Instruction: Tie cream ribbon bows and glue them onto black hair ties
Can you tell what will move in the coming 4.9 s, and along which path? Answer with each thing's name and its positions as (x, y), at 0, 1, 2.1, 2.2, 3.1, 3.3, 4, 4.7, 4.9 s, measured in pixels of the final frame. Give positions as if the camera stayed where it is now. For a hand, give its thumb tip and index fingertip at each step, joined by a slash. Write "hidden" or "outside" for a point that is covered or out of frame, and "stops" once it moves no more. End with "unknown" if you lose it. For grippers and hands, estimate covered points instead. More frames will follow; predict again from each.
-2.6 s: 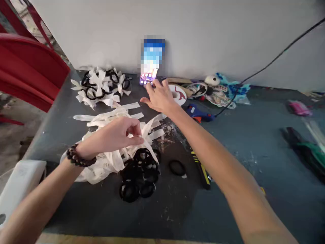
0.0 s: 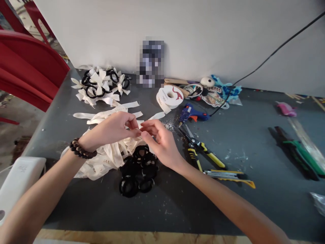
cream ribbon bow: (140, 129) (144, 134) (149, 136) (150, 136) (151, 132) (152, 132) (153, 133) (154, 130) (155, 131)
left hand: (141, 135)/(135, 135) (146, 136)/(140, 137) (149, 136)/(148, 133) (149, 135)/(147, 136) (148, 130)/(142, 134) (149, 126)/(144, 131) (155, 136)/(146, 131) (160, 138)/(157, 128) (163, 138)/(160, 130)
right hand: (141, 133)/(141, 127) (145, 139)/(145, 137) (149, 134)/(152, 133) (149, 134)/(152, 134) (160, 128)/(161, 132) (162, 127)/(163, 130) (159, 131)/(161, 129) (155, 132)/(159, 132) (157, 133)/(161, 133)

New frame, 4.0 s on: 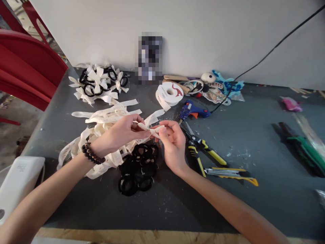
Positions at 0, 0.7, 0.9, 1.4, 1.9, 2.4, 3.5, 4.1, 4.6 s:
cream ribbon bow: (151, 131) (152, 128) (154, 128) (153, 133) (151, 139) (152, 130) stops
left hand: (153, 134)/(145, 129) (159, 136)/(155, 126) (161, 136)/(158, 128) (163, 135)/(155, 134) (152, 144)/(149, 148) (158, 127)/(153, 137) (158, 132)/(153, 129) (153, 127)/(149, 127) (156, 133)/(151, 133)
right hand: (158, 128)/(160, 126) (154, 130)/(158, 130) (155, 131)/(160, 130) (158, 130)/(159, 130) (152, 135)/(150, 135) (157, 126)/(156, 124) (148, 134)/(152, 125) (149, 134)/(155, 122) (156, 125)/(156, 127)

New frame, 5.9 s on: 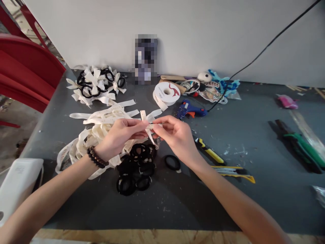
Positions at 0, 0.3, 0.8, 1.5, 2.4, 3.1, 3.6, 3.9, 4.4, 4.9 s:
cream ribbon bow: (149, 127) (147, 130) (146, 130) (126, 105) (137, 118) (140, 125) stops
left hand: (152, 122)/(152, 131) (157, 131)/(150, 134) (151, 129)/(144, 135) (130, 102)/(127, 108) (141, 113)/(140, 116) (145, 122)/(142, 129) (142, 121)/(140, 122) (147, 127)/(141, 128) (143, 126)/(142, 122) (137, 119)/(138, 117)
right hand: (153, 125)/(152, 126) (152, 128)/(152, 129) (150, 128)/(149, 128) (137, 96)/(142, 84) (135, 91)/(142, 78) (130, 90)/(133, 74) (153, 106)/(149, 108) (141, 125)/(144, 124) (145, 123)/(150, 119) (145, 123)/(152, 118)

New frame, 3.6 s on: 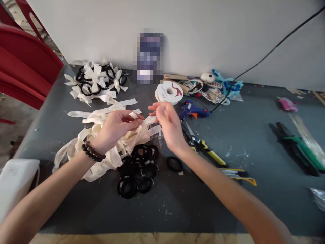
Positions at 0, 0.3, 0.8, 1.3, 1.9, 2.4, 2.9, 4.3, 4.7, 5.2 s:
cream ribbon bow: (143, 123) (144, 125) (145, 123) (144, 124) (146, 127) (145, 129) (144, 128) (144, 127) (145, 124) (144, 130)
left hand: (145, 122)/(143, 123) (151, 128)/(143, 129) (146, 126)/(145, 122) (139, 119)/(141, 117) (150, 128)/(143, 131) (149, 131)/(145, 132) (146, 125)/(143, 127) (147, 126)/(144, 129) (145, 121)/(144, 123) (149, 130)/(142, 130)
right hand: (158, 106)/(153, 107) (144, 125)/(146, 124) (148, 124)/(153, 119) (148, 124)/(155, 118) (148, 125)/(155, 120) (146, 125)/(145, 127) (146, 127)/(148, 125) (147, 126)/(146, 126) (152, 123)/(151, 123) (149, 125)/(148, 125)

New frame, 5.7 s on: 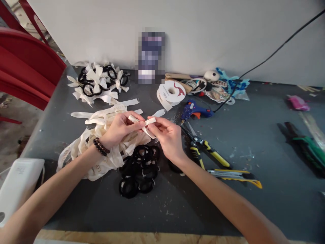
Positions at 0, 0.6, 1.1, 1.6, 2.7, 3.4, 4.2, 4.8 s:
cream ribbon bow: (145, 124) (150, 122) (147, 126) (146, 126) (148, 129) (148, 131) stops
left hand: (146, 124)/(142, 122) (148, 129)/(148, 125) (147, 128)/(145, 129) (145, 127)/(143, 126) (150, 131)/(145, 129) (151, 136)/(144, 133) (150, 134)/(147, 131) (150, 136)/(147, 136)
right hand: (148, 125)/(148, 119) (149, 128)/(149, 131) (149, 129)/(145, 122) (152, 127)/(144, 121) (150, 128)/(152, 134) (148, 130)/(148, 131) (148, 130)/(150, 134) (143, 132)/(149, 134)

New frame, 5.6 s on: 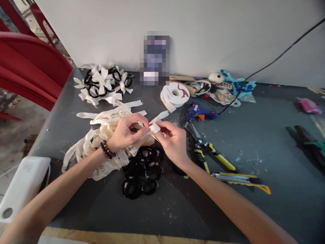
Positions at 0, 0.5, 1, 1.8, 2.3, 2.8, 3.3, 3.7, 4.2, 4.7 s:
left hand: (150, 129)/(148, 129) (149, 129)/(145, 128) (149, 129)/(148, 118) (152, 132)/(151, 128) (152, 133)/(148, 125) (146, 126)/(140, 117) (147, 127)/(138, 120) (149, 127)/(138, 121) (150, 129)/(149, 125) (150, 128)/(154, 127)

